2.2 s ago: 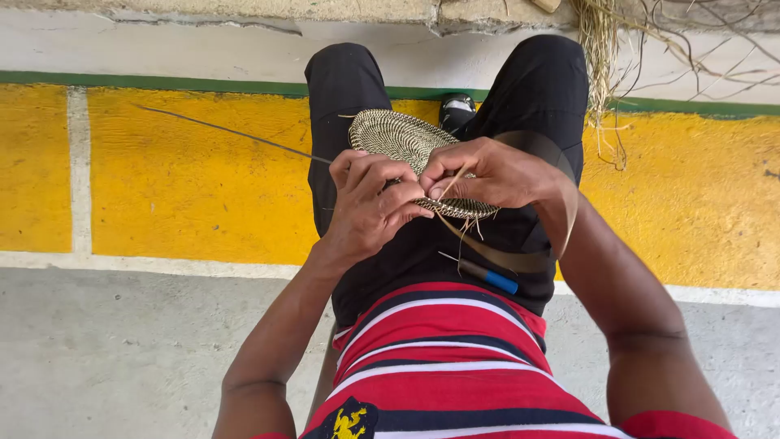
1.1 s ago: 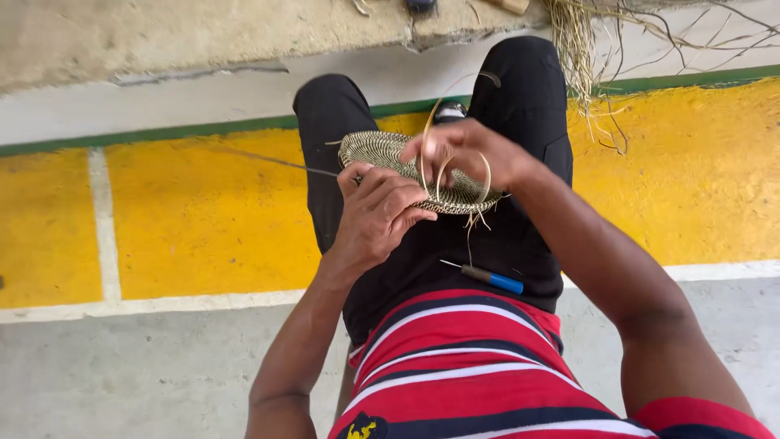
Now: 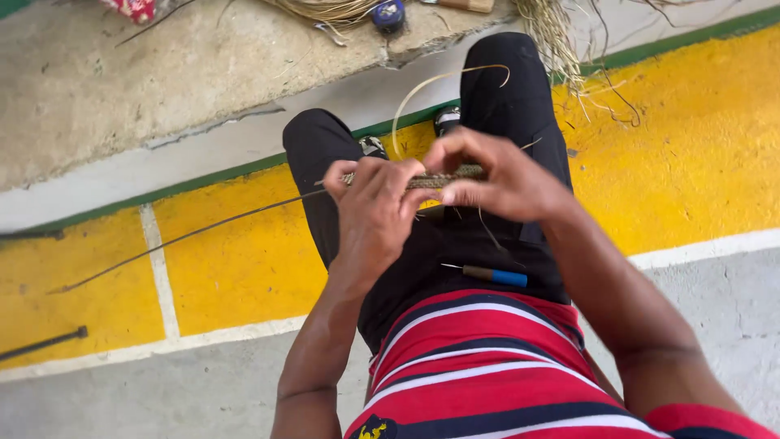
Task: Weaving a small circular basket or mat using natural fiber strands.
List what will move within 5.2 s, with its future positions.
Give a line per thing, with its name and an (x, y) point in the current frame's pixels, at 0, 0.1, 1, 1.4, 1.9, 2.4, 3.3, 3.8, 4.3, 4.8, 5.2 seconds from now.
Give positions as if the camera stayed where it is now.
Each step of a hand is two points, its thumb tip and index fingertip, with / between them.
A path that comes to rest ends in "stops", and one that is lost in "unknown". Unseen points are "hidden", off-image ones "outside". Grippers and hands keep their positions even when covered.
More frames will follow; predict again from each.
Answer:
round woven fiber basket: (420, 180) (407, 175) (380, 192) (402, 186) (405, 184) (415, 180) (404, 181) (396, 177) stops
long pale fiber strand: (427, 82) (422, 91) (409, 103) (404, 83) (387, 78) (413, 93) (419, 92) (450, 74) (412, 99) (424, 69) (458, 62)
left hand: (430, 190)/(418, 166) (435, 204)/(416, 172) (345, 190)/(333, 182) (374, 207)/(412, 202) (400, 236)/(401, 197) (417, 228)/(412, 208) (415, 216)/(411, 197) (416, 198)/(417, 181) (411, 197)/(420, 178) (416, 203)/(422, 182) (415, 203)/(421, 182)
right hand: (441, 193)/(433, 163) (447, 202)/(438, 177) (471, 194)/(448, 189) (471, 201)/(447, 197) (461, 196)/(441, 177) (454, 212)/(436, 202) (410, 172)/(410, 183) (451, 140)/(456, 155) (519, 184)/(553, 157) (447, 191)/(450, 180) (445, 191)/(447, 181)

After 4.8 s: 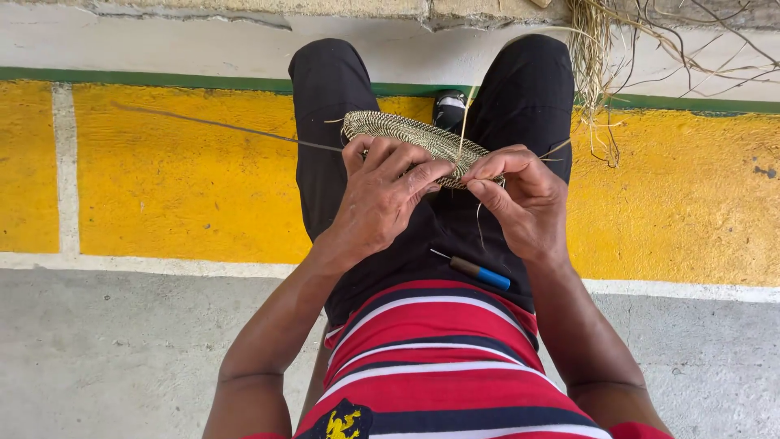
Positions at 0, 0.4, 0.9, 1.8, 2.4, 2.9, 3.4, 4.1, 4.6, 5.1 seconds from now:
round woven fiber basket: (422, 149) (420, 150) (418, 151) (437, 154) (426, 156) (434, 152) (436, 150) (430, 146) stops
long pale fiber strand: (500, 43) (539, 49) (560, 63) (438, 180) (497, 224) (419, 80) (574, 80) (552, 133) (536, 92) (555, 97)
left hand: (433, 187)/(452, 167) (432, 187)/(451, 167) (434, 189)/(452, 166) (435, 201)/(464, 189) (435, 196)/(457, 180) (431, 191)/(453, 176) (443, 179)/(456, 158) (442, 178)/(455, 153) (445, 175)/(455, 156) (446, 177)/(462, 154)
right hand: (473, 184)/(482, 175) (468, 184)/(476, 174) (467, 186)/(477, 177) (440, 102)/(437, 104) (440, 160)/(431, 160) outside (699, 20)/(693, 5) (473, 172)/(478, 168) (660, 74)/(580, 78) (507, 161)/(523, 118)

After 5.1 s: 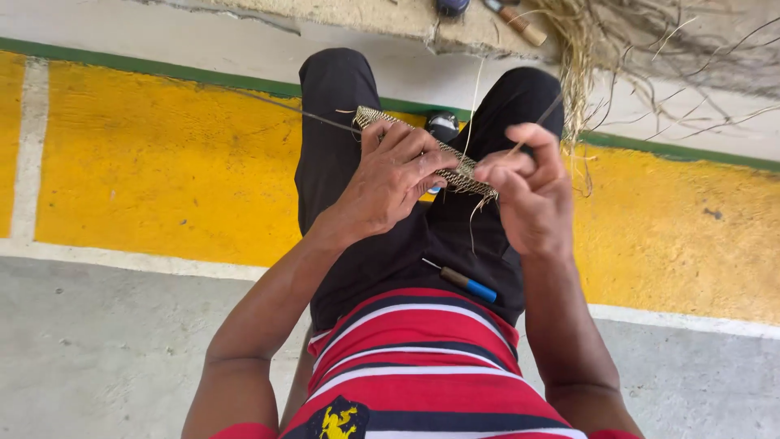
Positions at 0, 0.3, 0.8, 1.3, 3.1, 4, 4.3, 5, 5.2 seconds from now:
long pale fiber strand: (542, 118) (528, 86) (517, 93) (518, 245) (571, 88) (591, 163) (573, 142) (518, 77) (512, 73)
right hand: (496, 172)/(513, 135) (461, 190)/(467, 180) (455, 184)/(466, 169) (451, 165)/(439, 158) (641, 42)/(625, 64) (762, 182)/(701, 185) unknown

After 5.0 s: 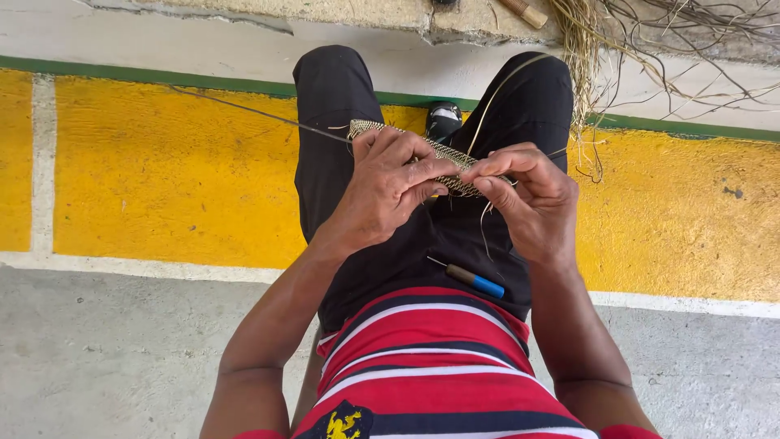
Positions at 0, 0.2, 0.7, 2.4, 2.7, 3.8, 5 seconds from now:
long pale fiber strand: (524, 63) (517, 60) (517, 273) hidden (523, 45) (466, 233) hidden
left hand: (444, 194)/(459, 170) (443, 194)/(459, 170) (436, 200)/(456, 184) (427, 182)/(438, 158) (427, 184)/(436, 160) (422, 200)/(436, 180) (427, 187)/(428, 158)
right hand: (481, 181)/(486, 170) (474, 178)/(479, 168) (456, 162)/(445, 159) unknown

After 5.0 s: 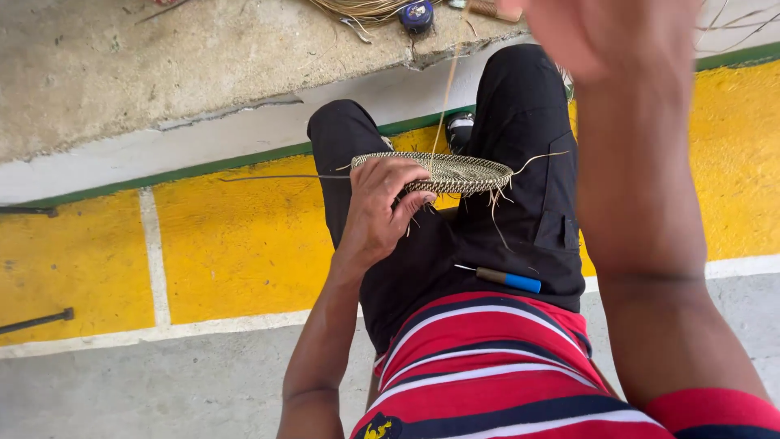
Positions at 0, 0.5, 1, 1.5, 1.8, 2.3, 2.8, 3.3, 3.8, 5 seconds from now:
round woven fiber basket: (431, 172) (425, 174) (423, 175) (424, 177) (428, 177) (430, 178) (430, 179) (441, 170) (429, 187) (429, 187)
long pale fiber strand: hidden (463, 62) (477, 69) (497, 240) (490, 249) (472, 247) (440, 219) (417, 130) (458, 106) (467, 97)
left hand: (433, 198)/(426, 173) (438, 200)/(433, 176) (440, 203)/(436, 174) (439, 213)/(435, 190) (436, 215)/(437, 196) (435, 214)/(435, 195) (436, 214)/(436, 196) (443, 204)/(440, 180) (446, 222)/(434, 190) (429, 218)/(429, 191)

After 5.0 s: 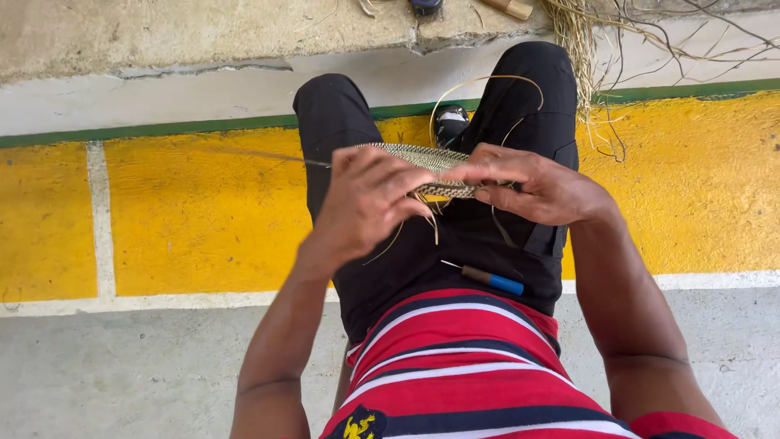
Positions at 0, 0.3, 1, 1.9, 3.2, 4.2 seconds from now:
long pale fiber strand: (481, 78) (476, 79) (553, 157) (524, 108) (429, 152) (498, 74)
left hand: (426, 204)/(430, 175) (449, 201)/(450, 174) (441, 196)/(453, 166) (435, 204)/(452, 180) (435, 199)/(455, 178) (434, 191)/(444, 159)
right hand: (478, 200)/(446, 175) (477, 163)/(463, 158) (668, 142)/(635, 148) (474, 184)/(483, 174) (429, 112)/(447, 127) (471, 170)/(478, 149)

